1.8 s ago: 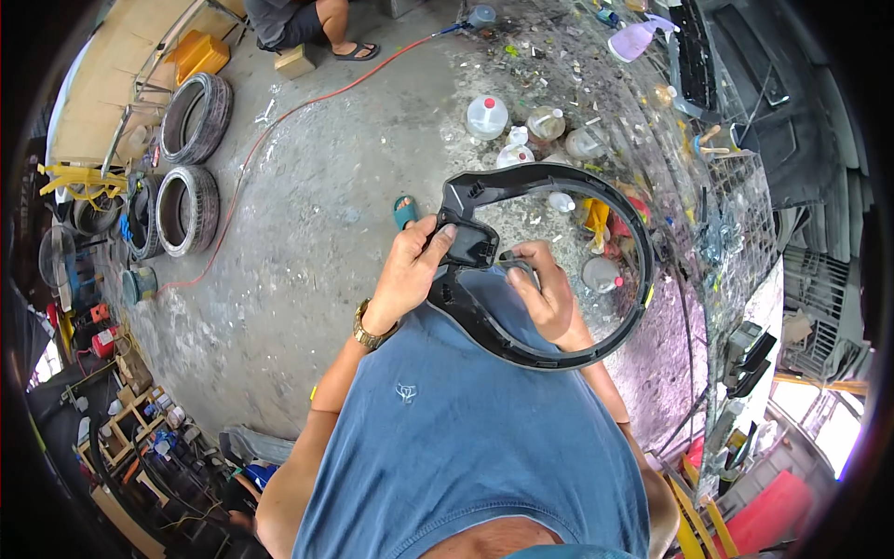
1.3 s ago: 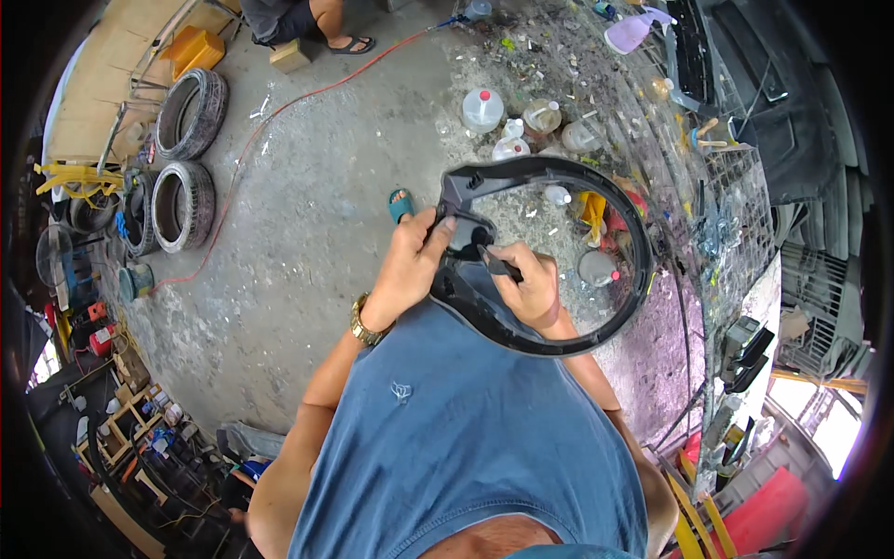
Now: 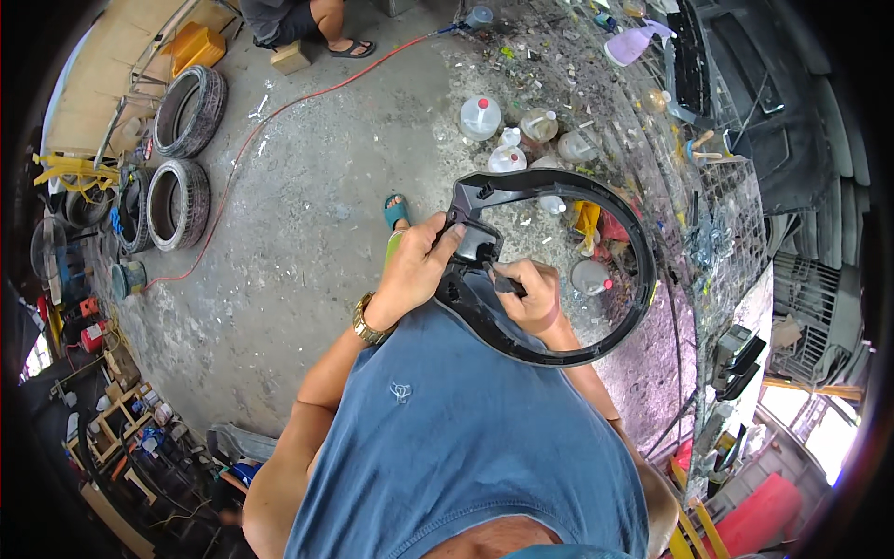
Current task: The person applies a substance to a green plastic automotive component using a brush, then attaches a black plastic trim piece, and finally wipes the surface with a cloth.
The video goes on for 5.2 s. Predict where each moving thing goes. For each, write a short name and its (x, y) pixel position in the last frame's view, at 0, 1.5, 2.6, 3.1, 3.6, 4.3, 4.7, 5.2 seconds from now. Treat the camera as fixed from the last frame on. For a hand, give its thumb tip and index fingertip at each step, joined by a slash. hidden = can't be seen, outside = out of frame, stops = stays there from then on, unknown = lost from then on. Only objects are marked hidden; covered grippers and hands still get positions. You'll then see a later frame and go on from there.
small gray folded sandpaper: (506, 282) (506, 273) (483, 291) (505, 291) (487, 280) (486, 290) (511, 273) (502, 294)
left hand: (460, 231)/(445, 247) (458, 231)/(440, 245) (466, 237)/(462, 251) stops
right hand: (495, 280)/(498, 266) (503, 277)/(504, 263) (483, 294)/(478, 280) (491, 297)/(489, 286) (484, 287)/(480, 273) (484, 289)/(482, 279) (498, 279)/(496, 266) (515, 300)/(486, 269)

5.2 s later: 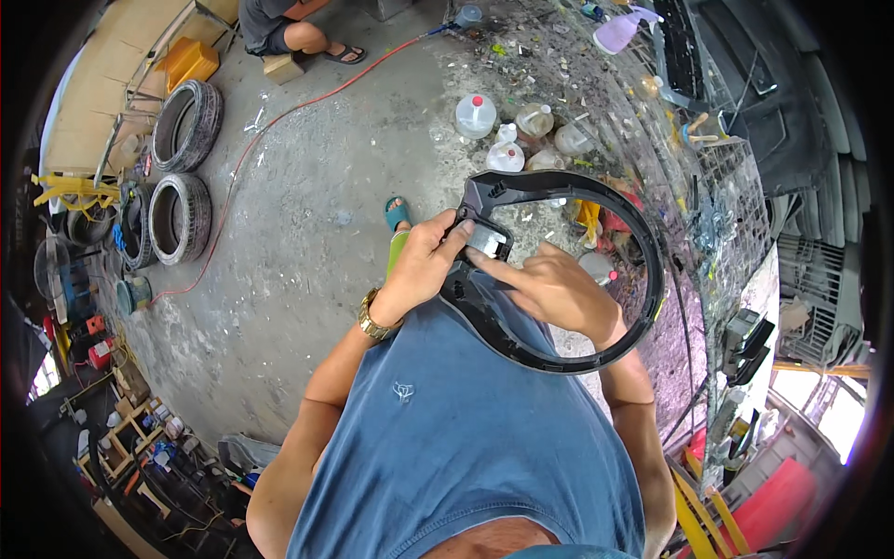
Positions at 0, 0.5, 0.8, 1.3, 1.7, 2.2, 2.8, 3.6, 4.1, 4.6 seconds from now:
black ring-shaped plastic trim piece: (487, 240) (480, 238) (475, 232) (476, 233) (473, 233) (430, 201) (463, 214) (486, 214) (491, 210) (499, 205)
small gray folded sandpaper: (504, 285) (521, 294) (530, 295) (487, 266) (475, 275) (561, 246) (506, 255) (490, 259) (517, 247) (510, 243)
left hand: (467, 227)/(458, 242) (460, 223)/(447, 240) (454, 217)/(443, 235) (453, 220)/(443, 240) (448, 215)/(440, 233) (415, 200)/(435, 212) (436, 194)/(453, 202) (459, 197)/(465, 213) (464, 192)/(471, 207) (474, 199)/(475, 215)
right hand: (519, 291)/(487, 260) (523, 298)/(492, 279) (529, 300)/(511, 275) (485, 273)/(486, 258) (492, 282)/(485, 267) (561, 239)/(565, 239) (502, 263)/(510, 242) (502, 265)/(486, 241) (519, 251)/(512, 232) (519, 254)/(503, 232)

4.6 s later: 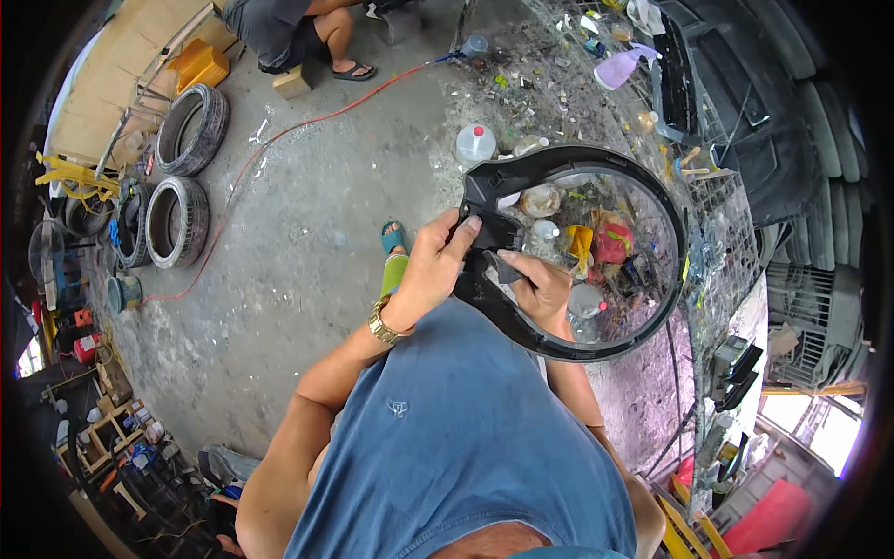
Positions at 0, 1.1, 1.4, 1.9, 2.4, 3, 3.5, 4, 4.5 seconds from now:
black ring-shaped plastic trim piece: (499, 232) (499, 232) (500, 230) (478, 216) (439, 208) (429, 214) (466, 242) (473, 240) (478, 231)
small gray folded sandpaper: (507, 268) (532, 262) (505, 269) (515, 283) (559, 268) (509, 273) (465, 279) (472, 279) (483, 261)
left hand: (475, 225)/(475, 241) (477, 217)/(469, 238) (477, 220)/(469, 240) (456, 196)/(471, 205) (423, 195)/(438, 206) (411, 211)/(425, 215) (444, 225)/(457, 231) (449, 225)/(457, 238) (454, 220)/(462, 230)
right hand: (514, 279)/(502, 257) (533, 274)/(523, 249) (516, 274)/(506, 253) (516, 291)/(490, 252) (555, 262)/(552, 255) (505, 275)/(505, 258) (482, 290)/(480, 270) (492, 287)/(488, 270) (491, 277)/(494, 258)

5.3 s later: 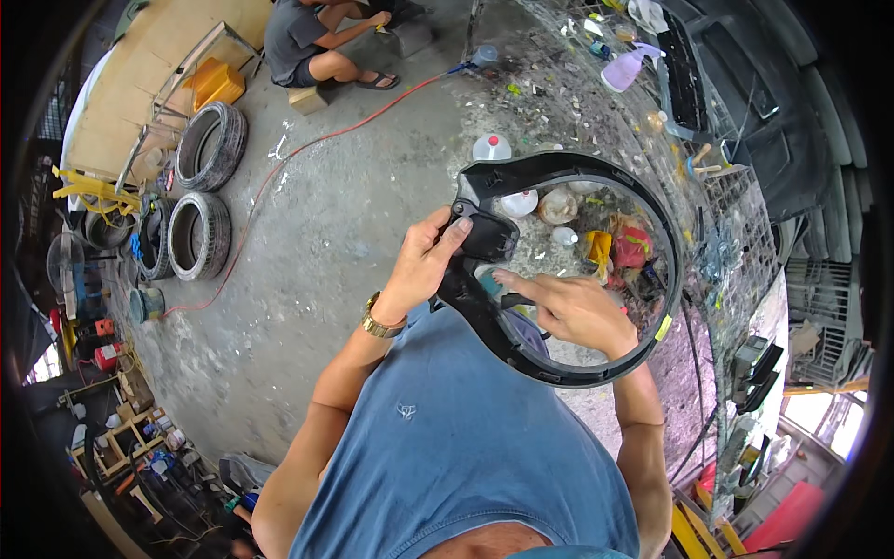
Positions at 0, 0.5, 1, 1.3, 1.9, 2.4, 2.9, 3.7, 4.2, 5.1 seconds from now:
black ring-shaped plastic trim piece: (490, 238) (467, 255) (472, 277) (474, 277) (483, 277) (484, 281) (479, 278) (474, 270) (475, 270) (484, 275)
small gray folded sandpaper: (514, 299) (555, 271) (500, 262) (505, 272) (523, 259) (509, 268) (517, 277) (510, 294) (516, 272) (523, 283)
left hand: (466, 221)/(459, 238) (448, 237)/(447, 249) (457, 259)/(453, 273) (462, 262)/(462, 274) (466, 260)/(469, 271) (467, 264)/(462, 276) (463, 261)/(460, 273) (456, 258)/(462, 262) (456, 256)/(459, 261) (465, 261)/(473, 263)
right hand: (545, 306)/(507, 273) (557, 284)/(553, 271) (514, 272)/(504, 254) (517, 278)/(504, 258) (526, 271)/(523, 249) (517, 280)/(516, 263) (512, 281)/(513, 264) (507, 288)/(497, 276) (504, 272)/(504, 261) (519, 286)/(512, 273)

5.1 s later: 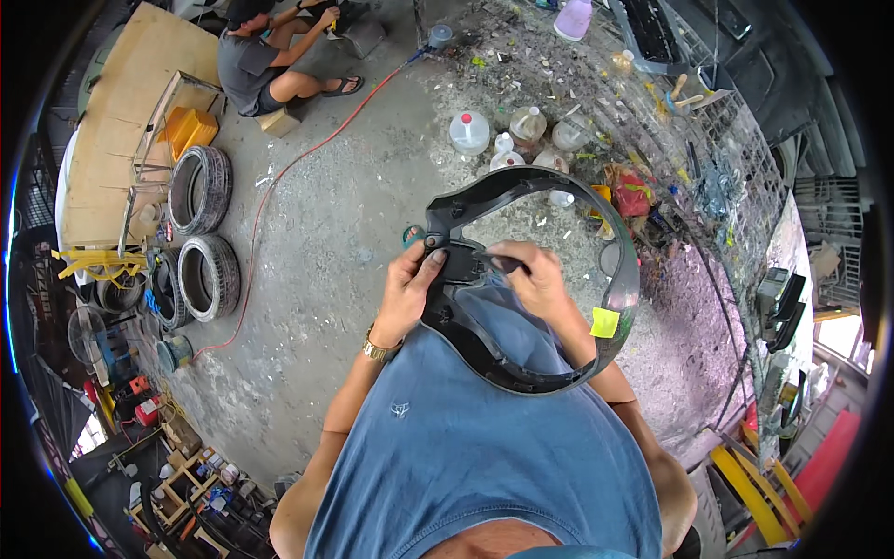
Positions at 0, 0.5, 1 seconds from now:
small gray folded sandpaper: (503, 263) (490, 290) (498, 292)
left hand: (439, 252)/(448, 252) (444, 257)/(433, 273) (447, 253)/(448, 264)
right hand: (500, 267)/(488, 255) (505, 288)/(486, 272) (499, 293)/(480, 277)

